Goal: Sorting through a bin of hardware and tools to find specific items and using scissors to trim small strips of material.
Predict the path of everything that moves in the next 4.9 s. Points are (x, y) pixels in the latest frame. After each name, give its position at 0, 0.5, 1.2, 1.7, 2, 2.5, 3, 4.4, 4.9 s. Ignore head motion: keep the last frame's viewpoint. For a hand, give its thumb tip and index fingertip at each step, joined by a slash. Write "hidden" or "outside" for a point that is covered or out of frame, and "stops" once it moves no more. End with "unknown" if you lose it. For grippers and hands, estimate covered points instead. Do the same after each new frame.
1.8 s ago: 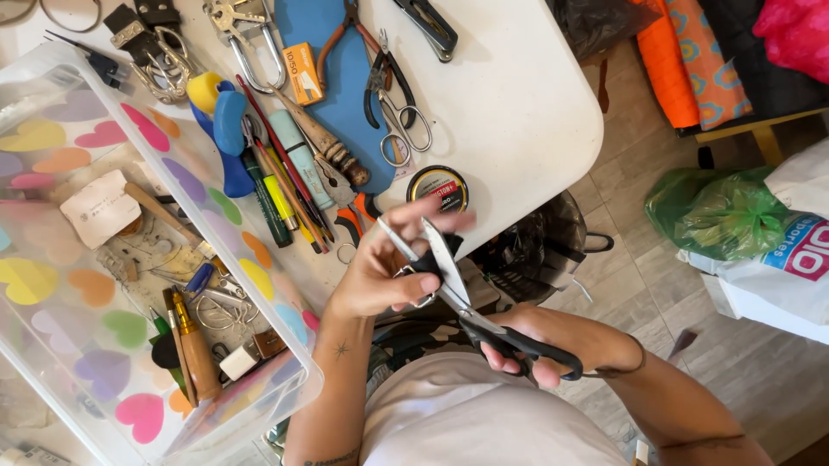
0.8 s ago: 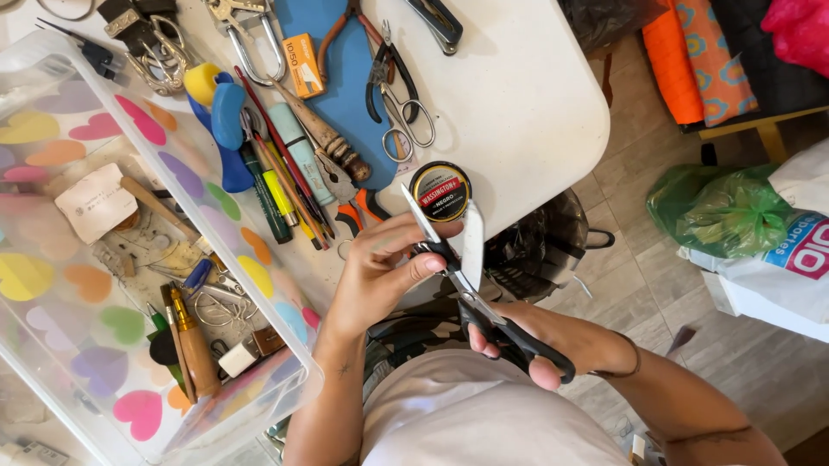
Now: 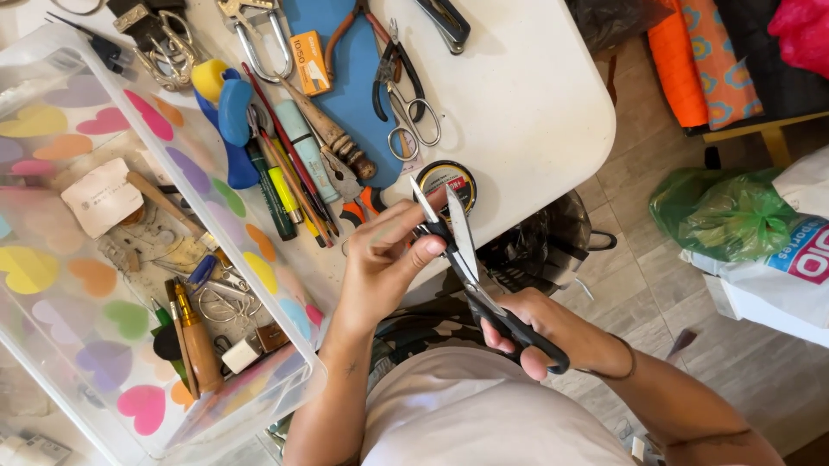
large black-handled scissors: (478, 294) (482, 297) (531, 93) (527, 92) (527, 92) (527, 92) (531, 88) (488, 320) (487, 311)
black strap piece with metal ring: (434, 233) (392, 220) (410, 261) (402, 254) (401, 253) (395, 246) (395, 240) (414, 195) (409, 200)
left hand: (442, 243)/(440, 202) (389, 216)/(380, 174) (424, 268)/(403, 232) (408, 264)/(384, 244) (404, 264)/(389, 258) (399, 257)/(383, 251) (392, 256)/(377, 249) (376, 199)/(386, 186) (397, 224)/(383, 187)
right hand: (539, 377)/(498, 343) (503, 373)/(487, 320) (535, 137)/(550, 131) (555, 229)/(554, 226) (520, 221)/(529, 216) (583, 188)/(583, 177) (528, 149)/(552, 123) (559, 374)/(520, 358) (557, 361)/(514, 351)

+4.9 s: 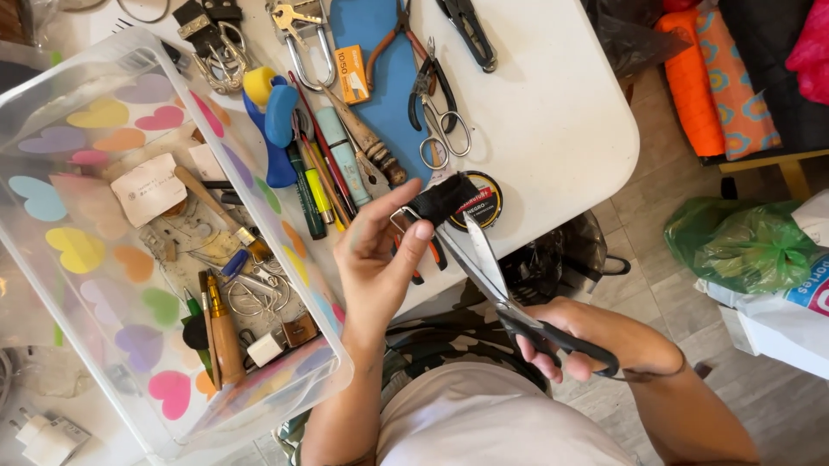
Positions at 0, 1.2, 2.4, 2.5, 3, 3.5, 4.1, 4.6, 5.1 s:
large black-handled scissors: (512, 313) (507, 304) (505, 301) (502, 301) (501, 293) (484, 289) (487, 284) (483, 286) (484, 306)
black strap piece with metal ring: (439, 202) (441, 216) (443, 217) (438, 209) (450, 218) (436, 211) (451, 234) (439, 230) (447, 254)
left hand: (427, 224)/(415, 188) (426, 221)/(419, 219) (421, 229)/(414, 216) (427, 230)/(404, 197) (455, 244)/(439, 219) (425, 229)/(419, 206) (461, 253)/(449, 239) (441, 239)/(436, 224) (452, 285)/(452, 176)
right hand: (583, 363)/(534, 359) (558, 377)/(531, 343) (552, 374)/(530, 339) (553, 377)/(521, 343) (547, 363)/(518, 335) (501, 362)/(508, 340) (543, 358)/(497, 331) (543, 360)/(494, 330) (570, 363)/(500, 356)

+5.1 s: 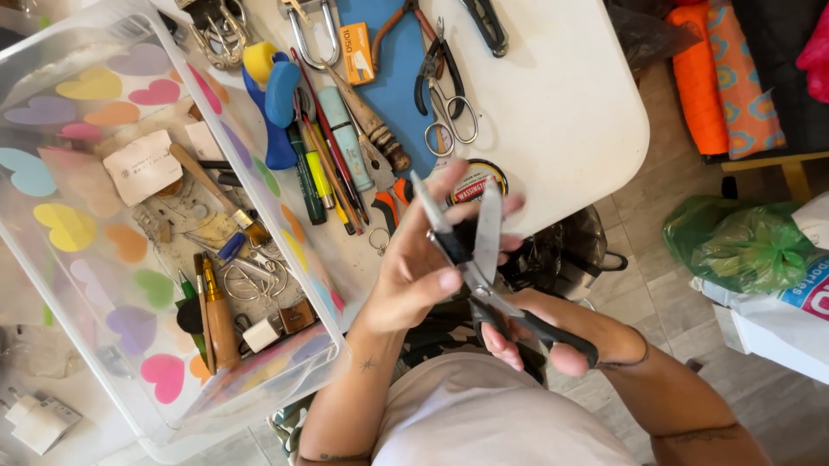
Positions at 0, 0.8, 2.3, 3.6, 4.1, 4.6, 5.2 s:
large black-handled scissors: (490, 296) (489, 286) (486, 281) (477, 289) (463, 285) (461, 286) (472, 283)
black strap piece with metal ring: (453, 242) (447, 226) (444, 233) (426, 229) (422, 229) (426, 229) (440, 232)
left hand: (458, 275)/(460, 162) (463, 234)/(456, 199) (459, 238)/(430, 178) (441, 232)/(438, 218) (439, 234)/(439, 227) (448, 234)/(451, 225) (460, 242)/(463, 224)
right hand: (577, 357)/(502, 348) (562, 362)/(491, 341) (560, 371)/(505, 340) (545, 368)/(499, 339) (538, 362)/(465, 336) (535, 365)/(460, 334) (541, 359)/(463, 334)

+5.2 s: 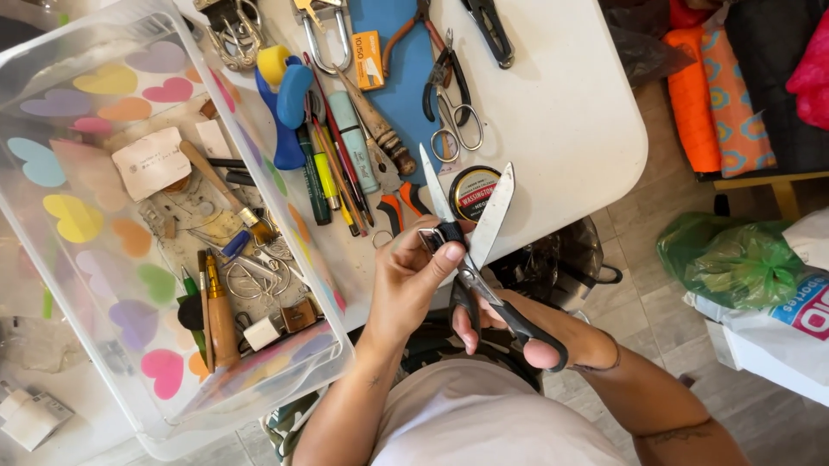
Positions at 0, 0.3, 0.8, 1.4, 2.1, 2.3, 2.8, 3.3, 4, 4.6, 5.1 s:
large black-handled scissors: (477, 283) (470, 290) (537, 237) (568, 122) hidden hidden hidden hidden hidden hidden hidden
black strap piece with metal ring: (443, 236) (441, 240) (311, 355) outside outside outside hidden outside hidden hidden hidden
left hand: (463, 246)/(466, 229) (456, 244)/(461, 229) (309, 376)/(324, 316) outside/(188, 462) outside outside unknown
right hand: (541, 360)/(463, 337) (535, 383)/(464, 337) (567, 282)/(557, 221) (547, 169)/(554, 156) outside outside unknown

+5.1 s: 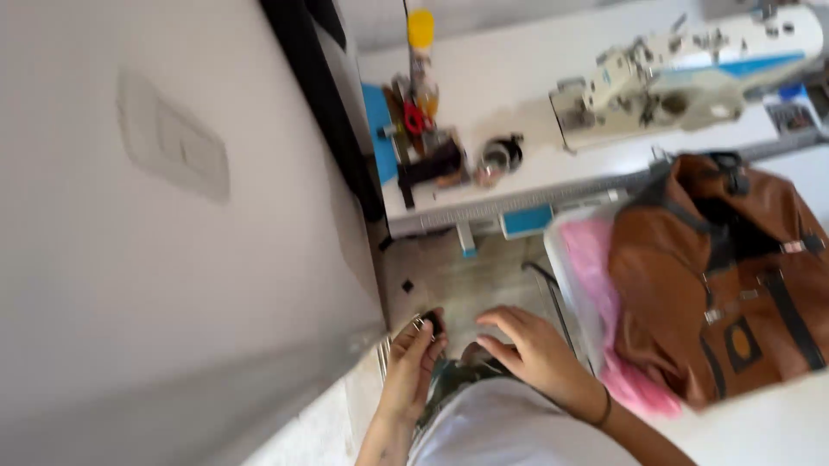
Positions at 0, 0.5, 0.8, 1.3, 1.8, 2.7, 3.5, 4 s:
black strap piece with metal ring: (429, 324) (393, 181) (400, 140) (386, 153) (392, 160) outside outside outside
red-handled scissors: (412, 110) (412, 110) (412, 110) (409, 108) (409, 85) outside outside outside
left hand: (430, 324)/(439, 317) (391, 179)/(399, 177) (399, 136)/(406, 137) (383, 149)/(390, 151) (392, 158)/(398, 157) outside outside outside
right hand: (479, 341)/(480, 326) (416, 164)/(410, 159) (406, 132)/(400, 120) (414, 137)/(404, 131) (414, 118)/(415, 116) outside outside outside

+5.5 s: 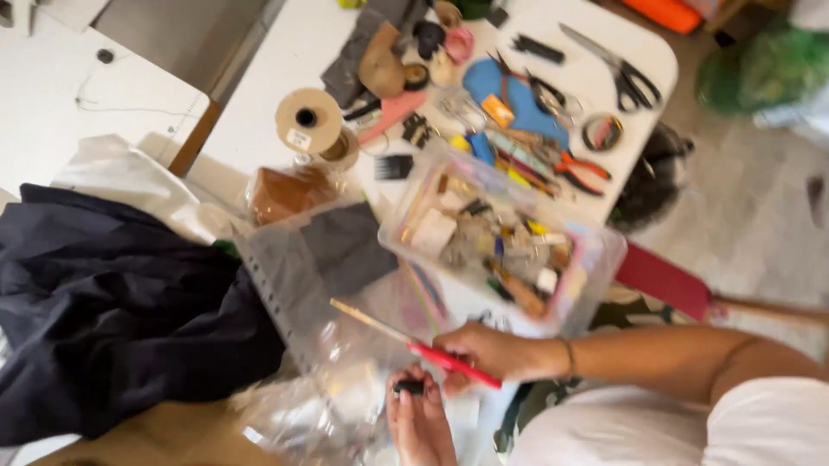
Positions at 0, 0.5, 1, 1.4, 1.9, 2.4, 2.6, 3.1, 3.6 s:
black strap piece with metal ring: (409, 387) (503, 279) (578, 266) (547, 268) (547, 275) (550, 267) (537, 263) (561, 262) (571, 262)
red-handled scissors: (417, 347) (599, 280) (662, 272) (624, 275) (626, 276) (625, 275) (621, 268) (634, 269) (636, 268)
left hand: (403, 395)/(406, 377) (507, 287)/(487, 267) (589, 274)/(561, 256) (557, 275)/(533, 261) (558, 282)/(535, 281) (558, 276)/(547, 271) (541, 278)/(524, 265) (564, 277)/(555, 263) (581, 271)/(574, 263)
right hand: (441, 394)/(436, 374) (656, 291)/(628, 295) (722, 274)/(689, 282) (679, 283)/(656, 287) (682, 276)/(662, 283) (674, 273)/(661, 279) (677, 264)/(655, 275) (688, 262)/(665, 274) (695, 260)/(667, 271)

